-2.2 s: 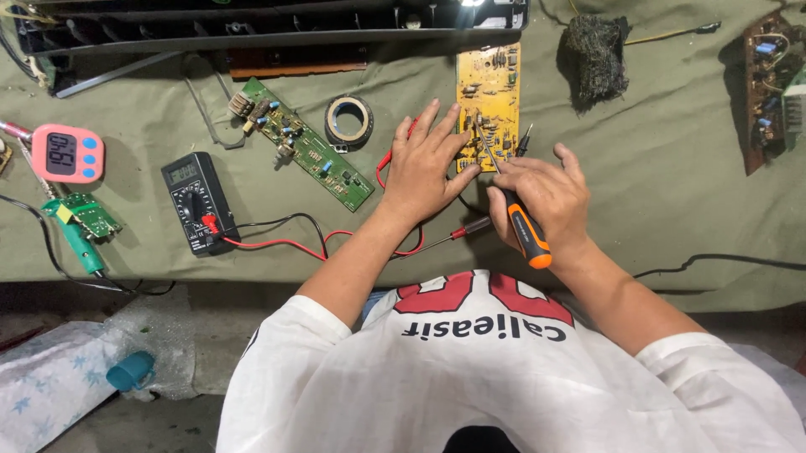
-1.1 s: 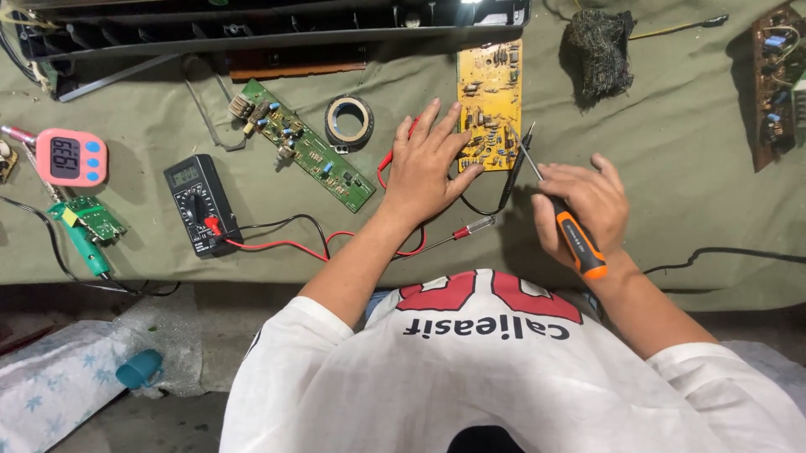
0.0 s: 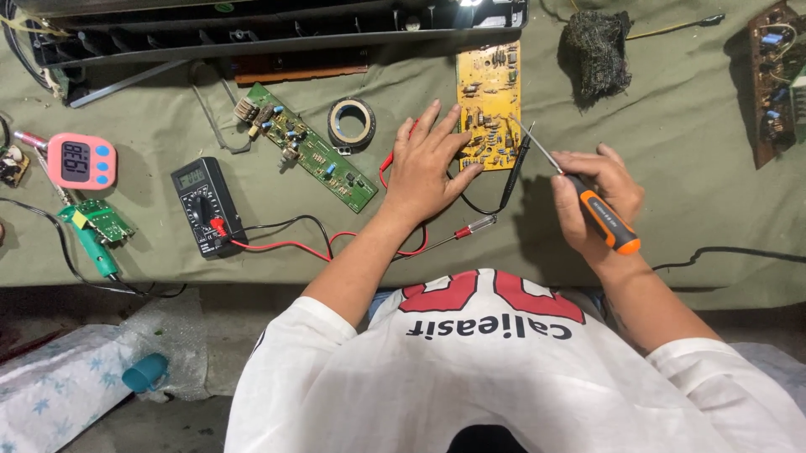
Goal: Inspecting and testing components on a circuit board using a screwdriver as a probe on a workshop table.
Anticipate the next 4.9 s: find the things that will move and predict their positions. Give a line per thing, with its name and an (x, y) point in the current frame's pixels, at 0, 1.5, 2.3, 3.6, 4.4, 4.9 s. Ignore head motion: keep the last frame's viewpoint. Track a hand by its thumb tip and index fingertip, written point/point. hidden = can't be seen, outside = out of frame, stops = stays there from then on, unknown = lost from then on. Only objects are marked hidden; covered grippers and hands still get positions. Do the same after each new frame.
orange and black screwdriver: (586, 198) (621, 184) (623, 189) (526, 211) (614, 136) (623, 148)
yellow circuit board: (490, 106) (499, 93) (491, 115) (496, 117) stops
left hand: (482, 167)/(467, 137) (486, 161)/(479, 135) (477, 157)/(472, 143) (472, 161)/(459, 151) (475, 163)/(464, 141) (475, 161)/(465, 141)
right hand: (553, 176)/(558, 170) (601, 162)/(605, 155) (604, 164)/(604, 159) (501, 194)/(507, 188) (602, 112)/(595, 123) (615, 122)/(602, 137)

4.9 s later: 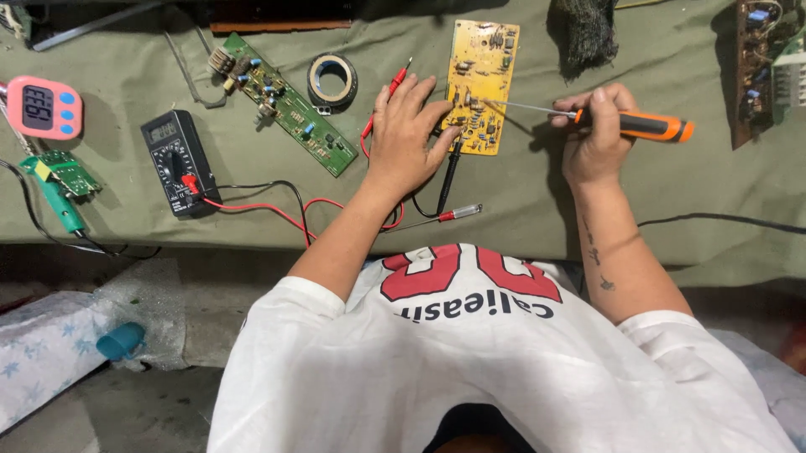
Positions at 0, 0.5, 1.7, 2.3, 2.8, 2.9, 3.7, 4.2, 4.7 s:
orange and black screwdriver: (604, 120) (611, 115) (536, 169) (527, 184) (528, 177) (537, 160) (533, 162) (564, 161) (540, 183)
left hand: (457, 128)/(448, 107) (456, 129)/(447, 107) (449, 128)/(467, 91) (447, 134)/(469, 103) (450, 134)/(464, 111) (449, 134)/(460, 112) (449, 132)/(452, 116) (451, 129)/(452, 114) (467, 136)/(451, 93)
right hand: (598, 92)/(585, 109) (609, 84)/(593, 104) (511, 150)/(515, 139) (498, 170)/(506, 160) (497, 161)/(503, 152) (508, 148)/(516, 140) (499, 144)/(503, 136) (532, 145)/(526, 144) (507, 165)/(507, 162)

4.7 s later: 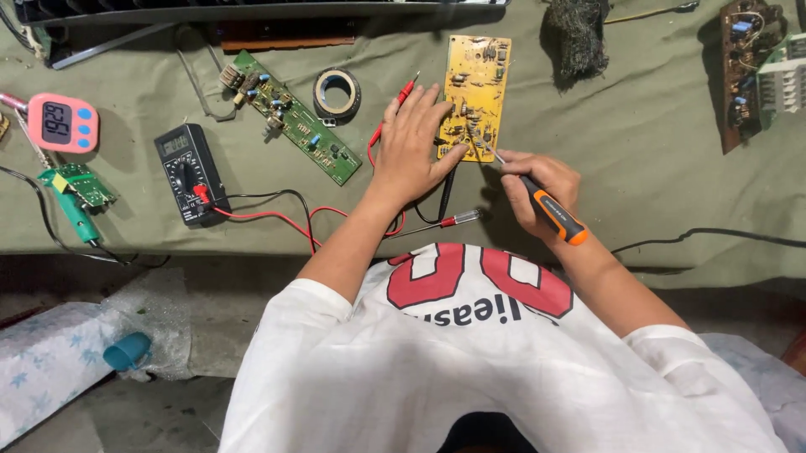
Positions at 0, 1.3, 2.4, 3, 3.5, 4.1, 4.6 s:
orange and black screwdriver: (535, 191) (554, 185) (531, 205) (534, 203) (528, 200) (523, 208) (499, 230)
left hand: (466, 147)/(450, 107) (450, 136)/(452, 102) (470, 174)/(456, 111) (456, 151)/(461, 116) stops
right hand: (504, 174)/(504, 172) (531, 164)/(520, 166) (503, 194)/(505, 186) (504, 192)/(506, 184) (494, 186)/(498, 188) (492, 189)/(496, 193) (472, 209)/(483, 206)

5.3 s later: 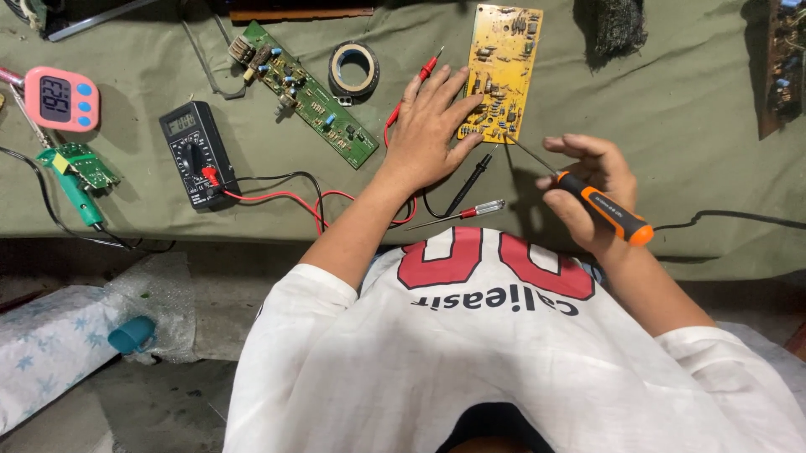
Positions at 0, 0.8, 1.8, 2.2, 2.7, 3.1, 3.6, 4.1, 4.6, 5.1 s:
orange and black screwdriver: (582, 190) (571, 174) (576, 186) (567, 184) (565, 181) (547, 186) (538, 194) (537, 194) (543, 190) (548, 185)
right hand: (549, 194)/(567, 143) (614, 217)/(561, 159) (594, 229)/(573, 184) (582, 220)/(563, 178) (586, 212)/(568, 172) (558, 213)/(545, 178) (552, 222)/(544, 198) (551, 219)/(543, 200) (556, 217)/(549, 192) (561, 212)/(552, 186)

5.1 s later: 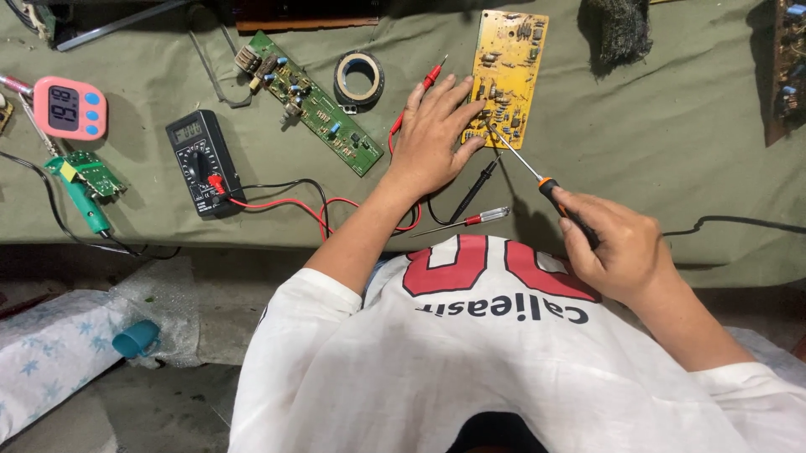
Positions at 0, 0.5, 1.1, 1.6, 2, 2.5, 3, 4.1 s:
left hand: (481, 140)/(482, 103) (482, 141)/(483, 104) (480, 145)/(470, 118) (480, 143)/(467, 131) (483, 142)/(474, 130) stops

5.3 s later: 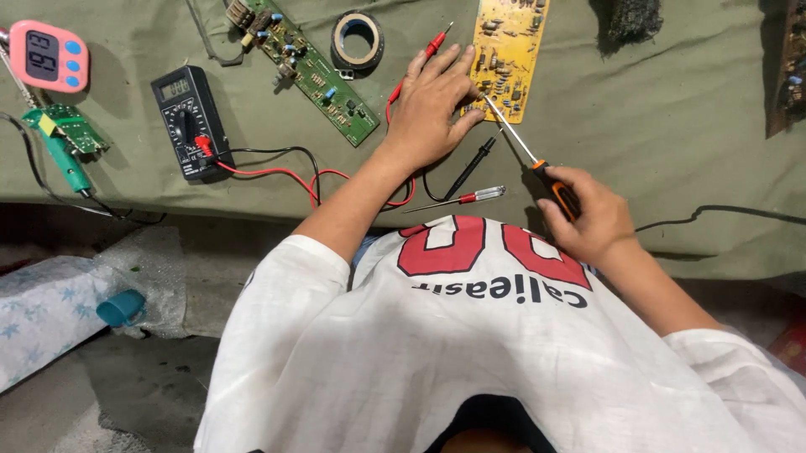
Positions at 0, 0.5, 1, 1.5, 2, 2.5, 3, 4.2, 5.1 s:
orange and black screwdriver: (545, 175) (565, 155) (591, 147) (557, 159) (553, 160) (554, 163) (559, 152) (554, 142) (626, 139)
left hand: (484, 114)/(471, 102) (483, 116)/(473, 99) (482, 117)/(475, 102) (483, 118)/(477, 98) (483, 118)/(477, 97) (485, 118)/(477, 98) (484, 119)/(477, 97) (483, 120)/(478, 97) (471, 98)/(469, 76)
right hand: (546, 204)/(551, 170) (524, 174)/(544, 133) (556, 142)/(558, 121) (527, 144)/(534, 122) (525, 144)/(531, 126) (528, 148)/(532, 132) (532, 134)/(533, 121) (527, 124)/(528, 113) (622, 104)/(625, 98)

